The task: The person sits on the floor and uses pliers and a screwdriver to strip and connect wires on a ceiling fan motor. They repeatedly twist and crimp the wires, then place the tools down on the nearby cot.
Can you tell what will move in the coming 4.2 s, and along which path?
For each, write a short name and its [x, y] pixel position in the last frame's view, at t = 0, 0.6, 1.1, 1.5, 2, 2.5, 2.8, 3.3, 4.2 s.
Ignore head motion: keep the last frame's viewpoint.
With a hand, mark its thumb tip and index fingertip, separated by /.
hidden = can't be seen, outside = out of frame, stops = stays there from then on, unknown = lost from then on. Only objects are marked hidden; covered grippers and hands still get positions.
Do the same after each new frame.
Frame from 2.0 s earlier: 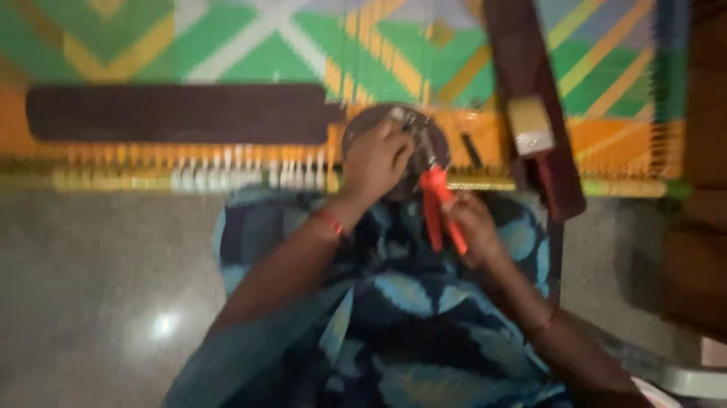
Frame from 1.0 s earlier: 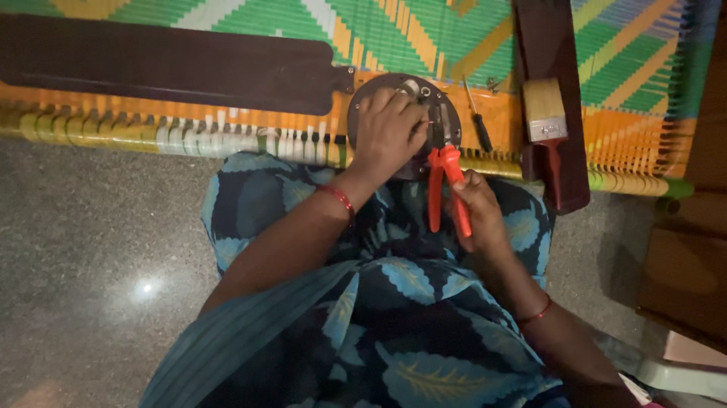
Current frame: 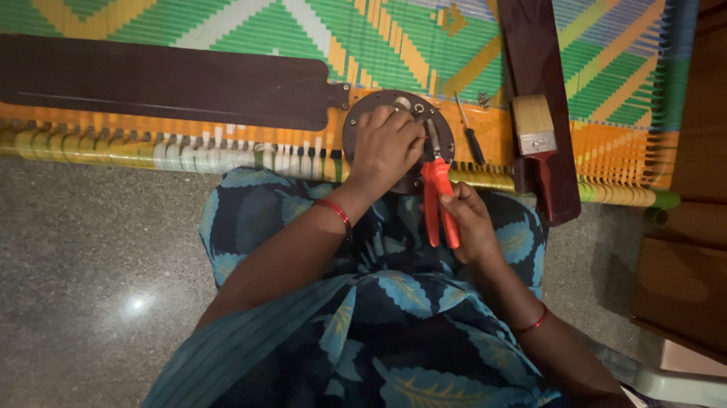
left hand: [422, 137]/[419, 134] [421, 138]/[419, 134] [420, 141]/[417, 139] [420, 141]/[418, 139] [433, 163]/[416, 166] [454, 176]/[434, 182] [447, 176]/[435, 178] [456, 178]/[440, 178] [457, 179]/[439, 170]
right hand: [446, 197]/[447, 199] [455, 197]/[440, 194] [454, 194]/[436, 191] [452, 193]/[431, 190] [450, 190]/[438, 189] [453, 187]/[436, 186] [442, 194]/[425, 204] [454, 191]/[423, 203] [448, 187]/[418, 205]

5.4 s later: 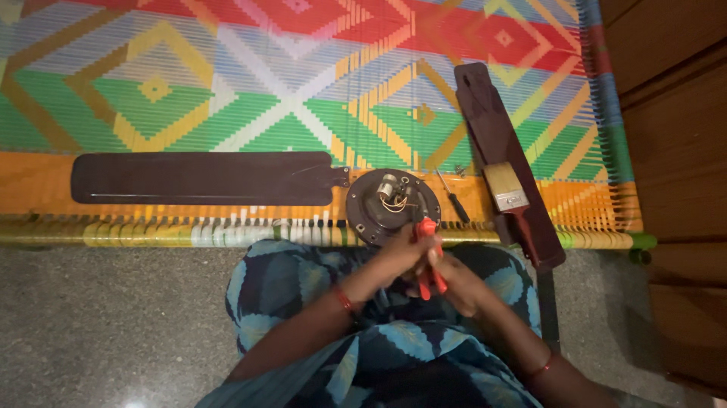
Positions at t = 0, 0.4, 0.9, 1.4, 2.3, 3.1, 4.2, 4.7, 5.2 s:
orange-handled pliers: [426, 232] [439, 231] [431, 230] [435, 229] [433, 242] [437, 243] [443, 205] [454, 199] [454, 199]
left hand: [437, 236]/[426, 235] [411, 208]/[412, 201] [411, 201]/[410, 198] [407, 202]/[408, 197] [385, 209]/[380, 197] [382, 197]/[380, 197] [378, 209]/[378, 206] [381, 204]/[381, 205] [392, 208]/[399, 210]
right hand: [435, 253]/[418, 270] [453, 243]/[438, 264] [456, 244]/[441, 271] [457, 242]/[445, 269] [444, 261]/[432, 258] [437, 267]/[432, 261] [438, 228]/[449, 213] [423, 203]/[423, 193] [462, 192]/[459, 186]

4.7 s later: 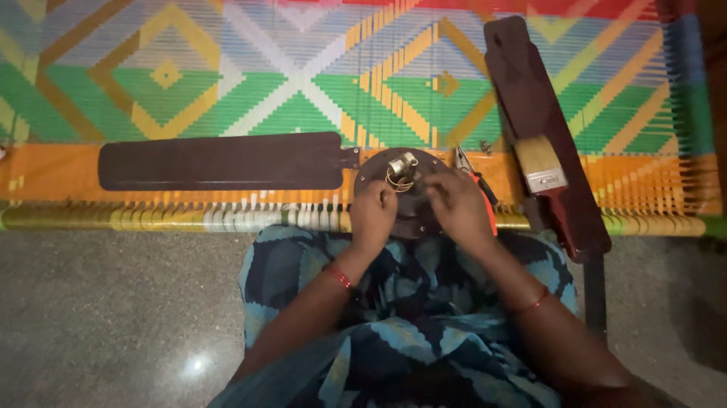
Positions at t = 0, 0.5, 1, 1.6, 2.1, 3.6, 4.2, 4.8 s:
small black-handled screwdriver: [478, 179] [486, 175] [484, 179] [482, 177] [491, 173] [430, 201] stops
left hand: [390, 190]/[391, 191] [402, 195]/[410, 197] [411, 195]/[415, 190] stops
right hand: [433, 191]/[434, 180] [486, 175]/[484, 168] [488, 180]/[483, 173] [488, 177]/[488, 172] [489, 181]/[494, 170] [442, 225]/[432, 194] stops

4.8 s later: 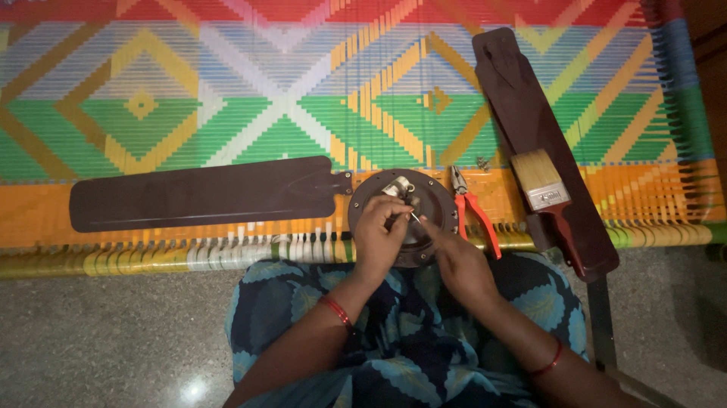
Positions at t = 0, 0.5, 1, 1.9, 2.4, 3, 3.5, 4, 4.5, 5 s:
small black-handled screwdriver: [423, 224] [422, 223] [423, 223] [421, 223] [420, 222] [420, 221] [420, 221] [416, 219] [486, 189] [490, 191]
right hand: [439, 250]/[426, 219] [439, 251]/[426, 216] [438, 250]/[426, 216] [437, 247]/[425, 216] [438, 248]/[425, 217] [437, 247]/[425, 215] [436, 247]/[424, 216] [432, 251]/[421, 215] [484, 204]/[486, 181] [486, 193]/[490, 185]

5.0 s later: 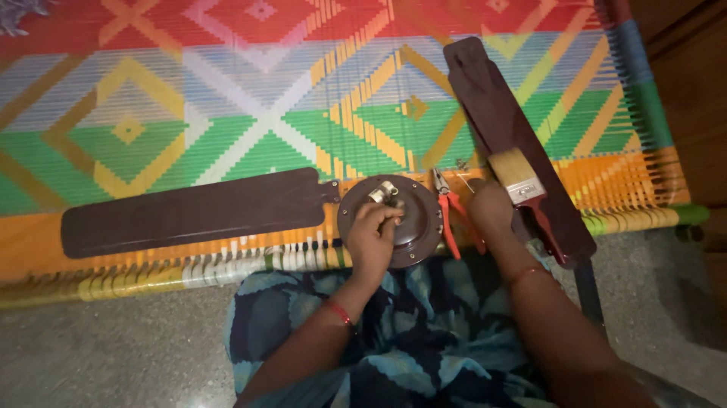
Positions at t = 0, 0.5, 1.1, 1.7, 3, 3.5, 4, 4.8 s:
orange-handled pliers: [449, 204] [451, 201] [451, 203] [458, 193] [436, 249] [434, 248] stops
small black-handled screwdriver: [473, 190] [489, 183] stops
right hand: [469, 193]/[473, 185] [452, 214]/[462, 209] [446, 228]/[455, 210] [458, 203]/[474, 204] [456, 268]/[452, 260] [450, 265]/[447, 259] [449, 262]/[445, 259] [458, 258]/[449, 260]

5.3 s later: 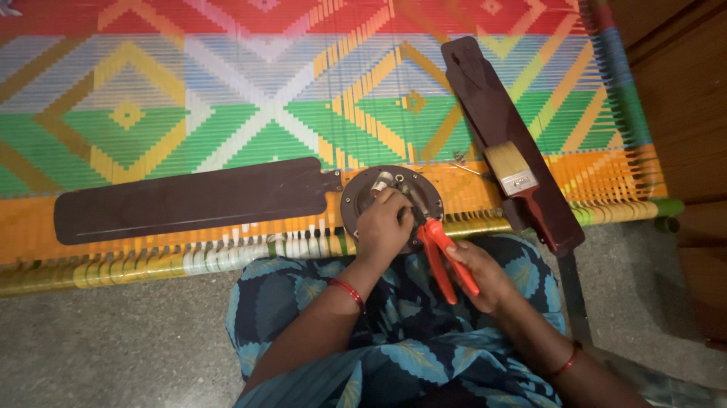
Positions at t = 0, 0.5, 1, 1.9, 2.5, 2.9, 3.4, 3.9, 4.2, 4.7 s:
right hand: [451, 248]/[437, 249] [448, 247]/[440, 251] [447, 250]/[448, 257] [430, 254]/[421, 246] [429, 244]/[421, 241] [421, 254]/[425, 240] [433, 242]/[425, 241] [432, 243]/[424, 242] [426, 253]/[427, 245] [434, 248]/[431, 246]

